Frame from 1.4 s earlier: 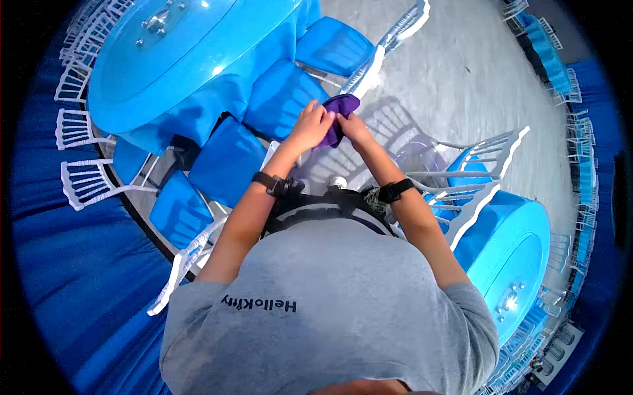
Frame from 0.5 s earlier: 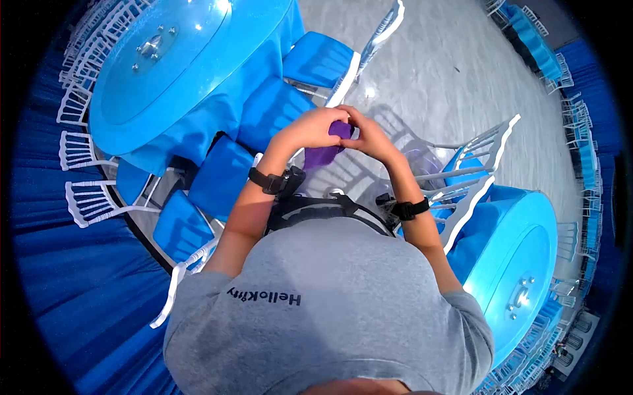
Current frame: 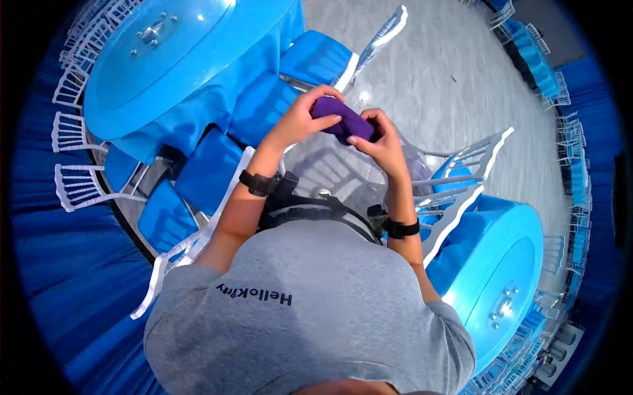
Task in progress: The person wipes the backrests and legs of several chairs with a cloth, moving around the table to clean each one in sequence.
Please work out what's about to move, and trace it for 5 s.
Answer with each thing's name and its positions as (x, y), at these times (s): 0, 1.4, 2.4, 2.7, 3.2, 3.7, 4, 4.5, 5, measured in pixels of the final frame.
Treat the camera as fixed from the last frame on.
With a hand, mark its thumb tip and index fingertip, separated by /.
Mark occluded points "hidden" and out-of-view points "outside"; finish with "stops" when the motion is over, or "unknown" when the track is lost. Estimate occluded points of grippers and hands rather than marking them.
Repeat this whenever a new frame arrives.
purple cloth: (343, 119) (345, 125) (336, 138) (323, 146) (309, 120) (290, 143) (293, 148) (298, 114) (300, 135)
left hand: (340, 119)/(342, 103) (332, 115)/(333, 106) (320, 128)/(317, 121) (308, 139)/(304, 134) (294, 139)/(287, 133) (284, 154)/(285, 148) (289, 155)/(288, 148) (284, 138)/(282, 124) (293, 150)/(287, 139)
right hand: (352, 132)/(360, 127) (374, 128)/(378, 124) (372, 144)/(378, 137) (368, 133)/(368, 126) (289, 145)/(282, 133) (296, 147)/(284, 136) (299, 144)/(294, 138) (293, 138)/(288, 126) (298, 137)/(291, 131)

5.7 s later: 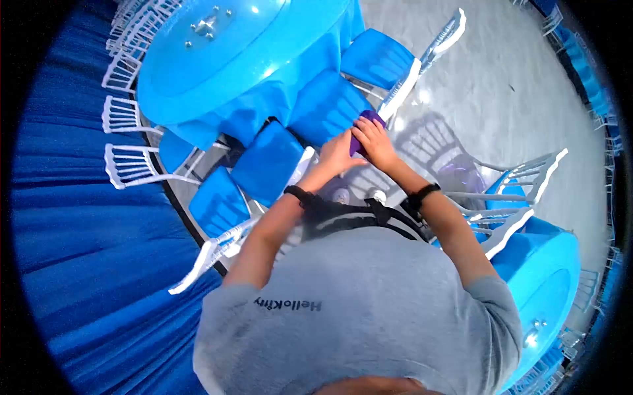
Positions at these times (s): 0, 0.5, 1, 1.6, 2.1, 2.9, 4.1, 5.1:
purple cloth: (362, 131) (379, 128) (393, 112) (399, 99) (405, 87) (407, 82) (399, 83) (401, 93)
left hand: (356, 146)/(352, 134) (380, 124)/(376, 110) (401, 96)/(400, 97) (407, 101)/(395, 93) (414, 61)/(410, 61) (411, 76)/(404, 67) (400, 63)/(402, 74) (402, 105)/(391, 106)
right hand: (362, 144)/(354, 128) (372, 150)/(372, 136) (394, 114)/(404, 107) (398, 105)/(385, 99) (415, 66)/(417, 69) (407, 74)/(401, 75) (409, 58)/(407, 57) (403, 97)/(408, 96)

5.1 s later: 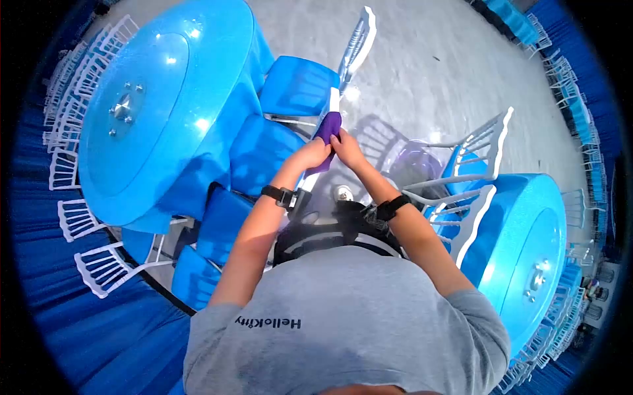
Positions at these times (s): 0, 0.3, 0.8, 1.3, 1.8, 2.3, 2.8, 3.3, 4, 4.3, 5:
purple cloth: (327, 131) (323, 163) (321, 164) (380, 111) (370, 65) (361, 55) (366, 43) (369, 18) (366, 25) (376, 42) (369, 13)
left hand: (332, 146)/(321, 148) (320, 184)/(311, 177) (329, 190)/(325, 179) (385, 129)/(377, 110) (377, 83)/(359, 59) (363, 65)/(354, 61) (371, 49)/(363, 46) (374, 27)/(365, 20) (373, 28)/(360, 26) (376, 41)/(375, 36) (374, 29)/(365, 14)
right hand: (331, 135)/(335, 130) (322, 167)/(333, 169) (327, 180)/(325, 182) (384, 123)/(378, 119) (380, 71)/(376, 66) (360, 59)/(356, 66) (369, 48)/(372, 59) (372, 16)/(374, 21) (366, 19)/(364, 18) (380, 40)/(375, 43) (368, 18)/(362, 6)

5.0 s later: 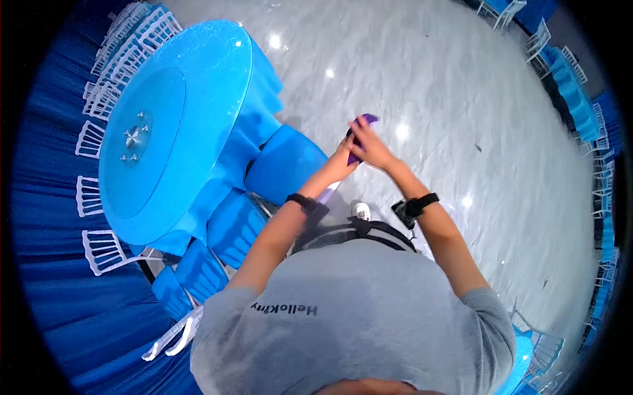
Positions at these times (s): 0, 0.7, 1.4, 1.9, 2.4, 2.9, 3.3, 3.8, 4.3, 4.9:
purple cloth: (358, 135) (353, 140) (350, 148) (343, 167) (333, 195) (302, 214) (295, 226) (300, 220) (317, 204) (328, 192)
left hand: (358, 161)/(354, 133) (355, 165)/(359, 153) (348, 176)/(348, 168) (338, 195)/(335, 177) (322, 213)/(319, 189) (297, 243)/(283, 224) (298, 241)/(282, 226) (301, 234)/(299, 219) (314, 205)/(311, 195) (318, 211)/(319, 195)
right hand: (351, 147)/(351, 123) (345, 132)/(346, 131) (342, 149)/(363, 134) (341, 156)/(340, 155) (333, 182)/(330, 185) (318, 221)/(307, 206) (313, 225)/(303, 212) (319, 212)/(309, 208) (324, 201)/(317, 194) (337, 202)/(332, 180)

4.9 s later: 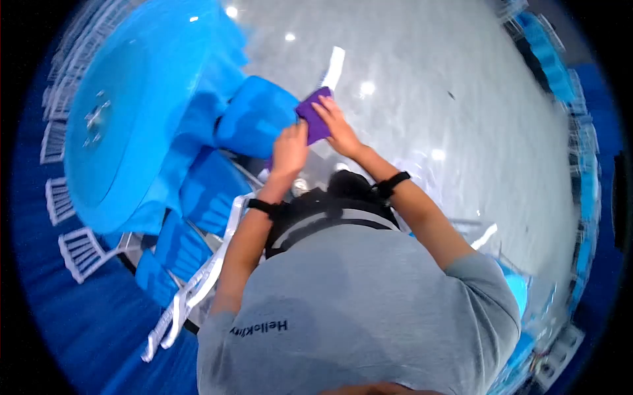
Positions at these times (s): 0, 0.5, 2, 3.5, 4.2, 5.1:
purple cloth: (312, 118) (334, 157) (443, 269) (445, 293) (423, 282) (434, 285)
left hand: (302, 141)/(302, 123) (323, 158)/(330, 139) (464, 264)/(463, 256) (473, 281)/(480, 286) (430, 267)/(430, 270) (438, 275)/(442, 287)
right hand: (322, 130)/(316, 103) (355, 172)/(349, 159) (435, 291)/(436, 290) (428, 316)/(439, 325) (414, 286)/(417, 285) (423, 287)/(434, 291)

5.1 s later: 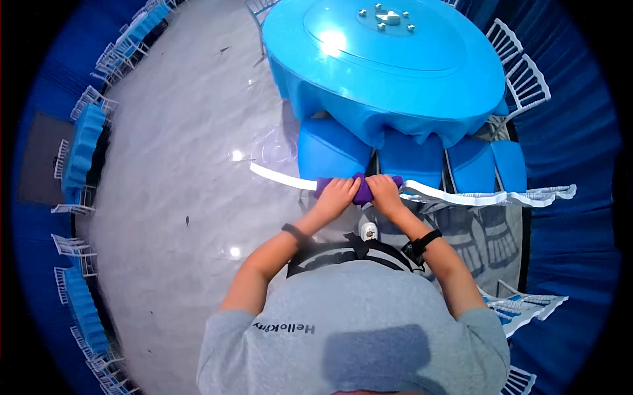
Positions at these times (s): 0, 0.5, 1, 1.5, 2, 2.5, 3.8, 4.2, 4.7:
purple cloth: (361, 189) (319, 187) (318, 189) (301, 183) (289, 179) (276, 174) (355, 188) (342, 190) (321, 187)
left hand: (350, 195)/(357, 180) (307, 186)/(312, 179) (302, 195)/(312, 186) (288, 184)/(292, 172) (276, 182)/(285, 173) (261, 171)/(267, 164) (340, 189)/(341, 185) (344, 174)/(332, 184) (312, 184)/(306, 178)
right hand: (371, 194)/(367, 181) (329, 195)/(330, 182) (323, 202)/(322, 189) (311, 189)/(307, 179) (298, 189)/(305, 179) (286, 183)/(291, 171) (367, 197)/(362, 180) (350, 197)/(356, 182) (330, 196)/(328, 177)

